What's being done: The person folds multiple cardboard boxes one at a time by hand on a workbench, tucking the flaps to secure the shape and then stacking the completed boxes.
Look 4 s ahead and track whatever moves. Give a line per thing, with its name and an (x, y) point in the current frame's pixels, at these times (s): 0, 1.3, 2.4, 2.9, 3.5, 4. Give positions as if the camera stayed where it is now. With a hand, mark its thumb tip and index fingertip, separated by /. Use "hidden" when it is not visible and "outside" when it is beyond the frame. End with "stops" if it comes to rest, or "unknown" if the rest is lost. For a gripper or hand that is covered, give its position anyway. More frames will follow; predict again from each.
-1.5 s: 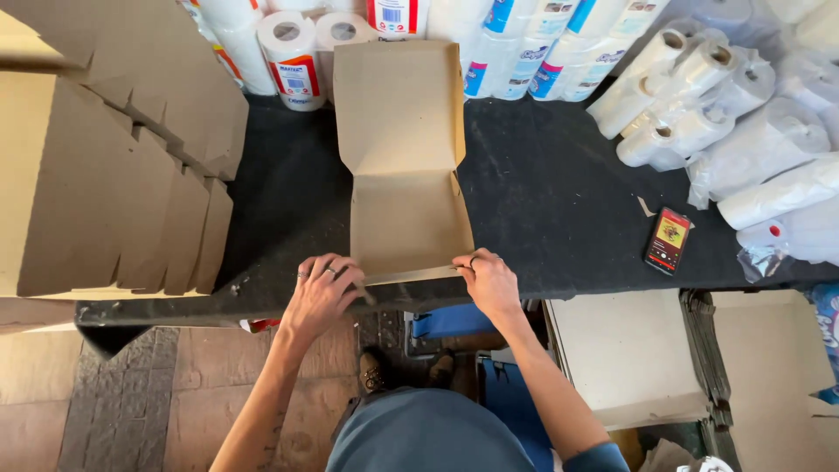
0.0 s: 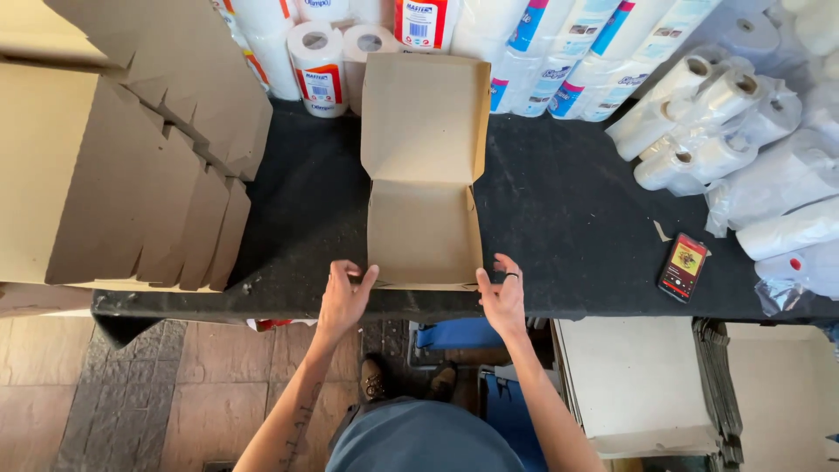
brown cardboard box: (422, 181) (424, 232) (428, 241) (422, 243) (354, 259) outside
left hand: (375, 268)/(355, 269) (328, 239)/(359, 258) (386, 274)/(361, 257) (384, 279)/(369, 266) (334, 331)/(324, 304) outside
right hand: (481, 271)/(497, 256) (512, 254)/(489, 261) (482, 279)/(484, 275) (462, 280)/(471, 279) (401, 342)/(409, 288) (408, 333)/(409, 301)

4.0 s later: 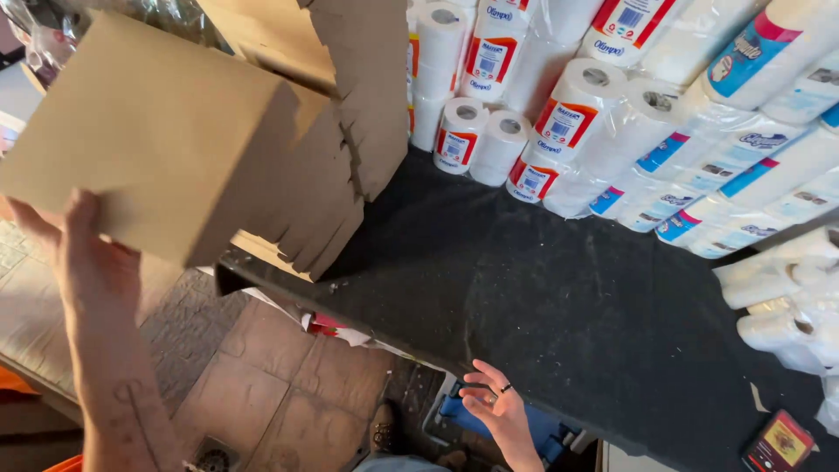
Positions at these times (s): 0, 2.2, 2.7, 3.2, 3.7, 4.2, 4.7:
brown cardboard box: hidden outside outside outside (575, 274) (505, 310) (505, 313)
right hand: (466, 390)/(474, 360) outside outside outside (554, 339)/(536, 326) (458, 353)/(440, 334) (532, 379)/(533, 375)

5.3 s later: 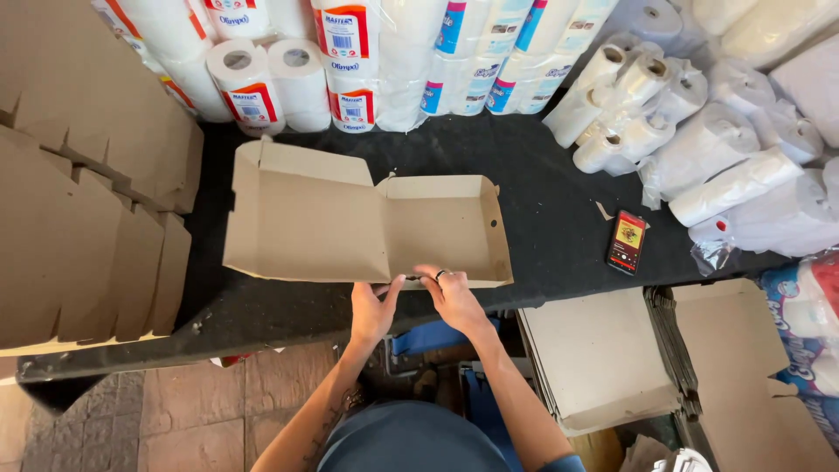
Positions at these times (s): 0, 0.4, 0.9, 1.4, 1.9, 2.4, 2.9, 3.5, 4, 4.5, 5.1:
brown cardboard box: (374, 223) (381, 219) (392, 219) (405, 218) (409, 228) (426, 227) (411, 223) (407, 224) (414, 223) (414, 237) (387, 264)
left hand: (401, 279)/(378, 261) (389, 274)/(367, 263) (405, 281)/(390, 269) (406, 285)/(392, 272) (333, 306)/(291, 288) (314, 310)/(307, 304) (319, 290)/(315, 292) (323, 292)/(326, 277) (311, 301)/(319, 296) (366, 368)/(386, 356) (340, 333)/(344, 327)
right hand: (426, 284)/(413, 274) (426, 280)/(416, 269) (420, 282)/(420, 277) (414, 284)/(416, 280) (456, 290)/(441, 289) (366, 299)/(365, 293) (359, 286)/(360, 291) (363, 285)/(357, 285) (367, 322)/(367, 323) (388, 332)/(399, 309) (480, 315)/(469, 285)

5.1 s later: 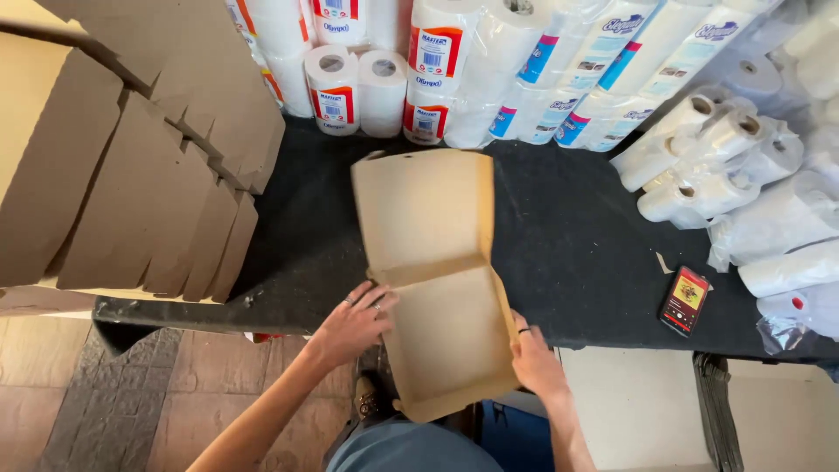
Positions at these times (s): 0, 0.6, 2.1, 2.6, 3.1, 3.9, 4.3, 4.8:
brown cardboard box: (435, 275) (392, 225) (418, 236) (426, 244) (423, 244) (417, 242) (412, 219) (416, 196)
left hand: (380, 334)/(384, 329) (431, 291)/(425, 292) (382, 301)/(385, 292) (386, 296)/(385, 295) (388, 297)/(386, 291) (328, 324)/(340, 320) (371, 348)/(405, 326) (438, 307)/(433, 308)
right hand: (520, 345)/(512, 311) (488, 324)/(496, 306) (525, 305)/(526, 299) (430, 314)/(430, 307) (412, 304)/(414, 305) (413, 312)/(422, 295) (440, 299)/(451, 262) (441, 324)/(445, 298)

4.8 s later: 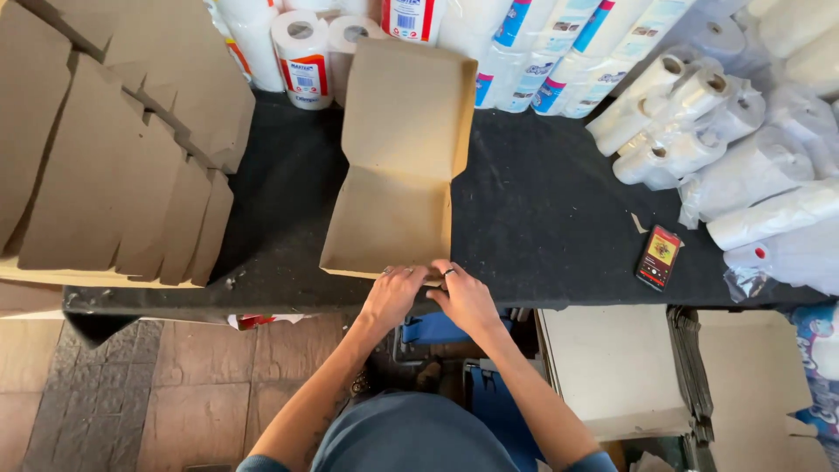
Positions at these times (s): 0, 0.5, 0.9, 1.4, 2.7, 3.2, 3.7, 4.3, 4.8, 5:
brown cardboard box: (399, 170) (398, 171) (400, 168) (392, 172) (401, 173) (399, 170) (400, 175) (397, 239) (397, 229) (395, 230)
left hand: (426, 280)/(421, 282) (417, 276)/(418, 278) (361, 285)/(370, 264) (318, 283)/(318, 284) (342, 277)/(342, 283) (352, 281)/(340, 267) (342, 281)/(332, 262) (339, 289)/(328, 274) (305, 268)/(322, 265) (308, 245)/(327, 258)
right hand: (430, 296)/(432, 270) (437, 283)/(440, 283) (431, 281)/(440, 286) (375, 284)/(376, 285) (374, 283)/(383, 292) (377, 285)/(375, 271) (440, 290)/(451, 263) (434, 293)/(435, 297) (481, 263)/(462, 265) (467, 250)/(464, 256)

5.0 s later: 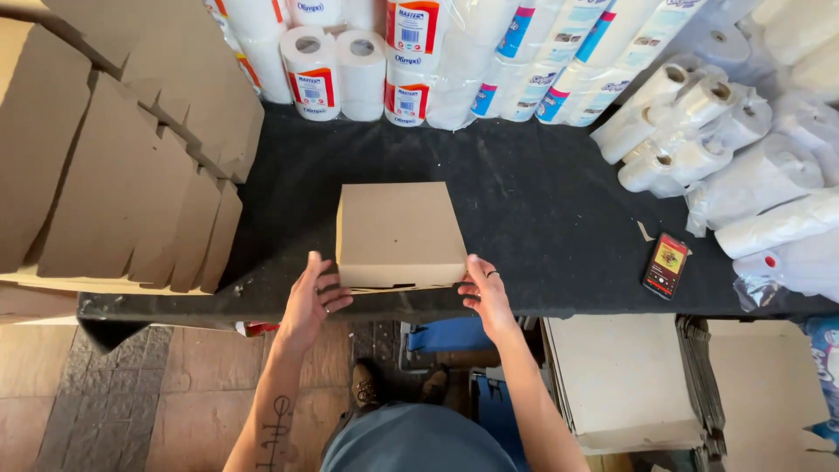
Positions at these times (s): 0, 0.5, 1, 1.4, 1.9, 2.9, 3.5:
brown cardboard box: (399, 236) (393, 240) (395, 241) (395, 245) (359, 273) outside outside
left hand: (313, 251)/(331, 264) (345, 274)/(338, 277) (360, 278)/(342, 282) (348, 303)/(346, 283) (342, 339)/(329, 320) outside outside
right hand: (470, 256)/(467, 262) (454, 273)/(458, 271) (444, 276)/(455, 276) (448, 295)/(455, 277) (396, 346)/(400, 310) (426, 313)/(433, 289) (423, 314)/(429, 288)

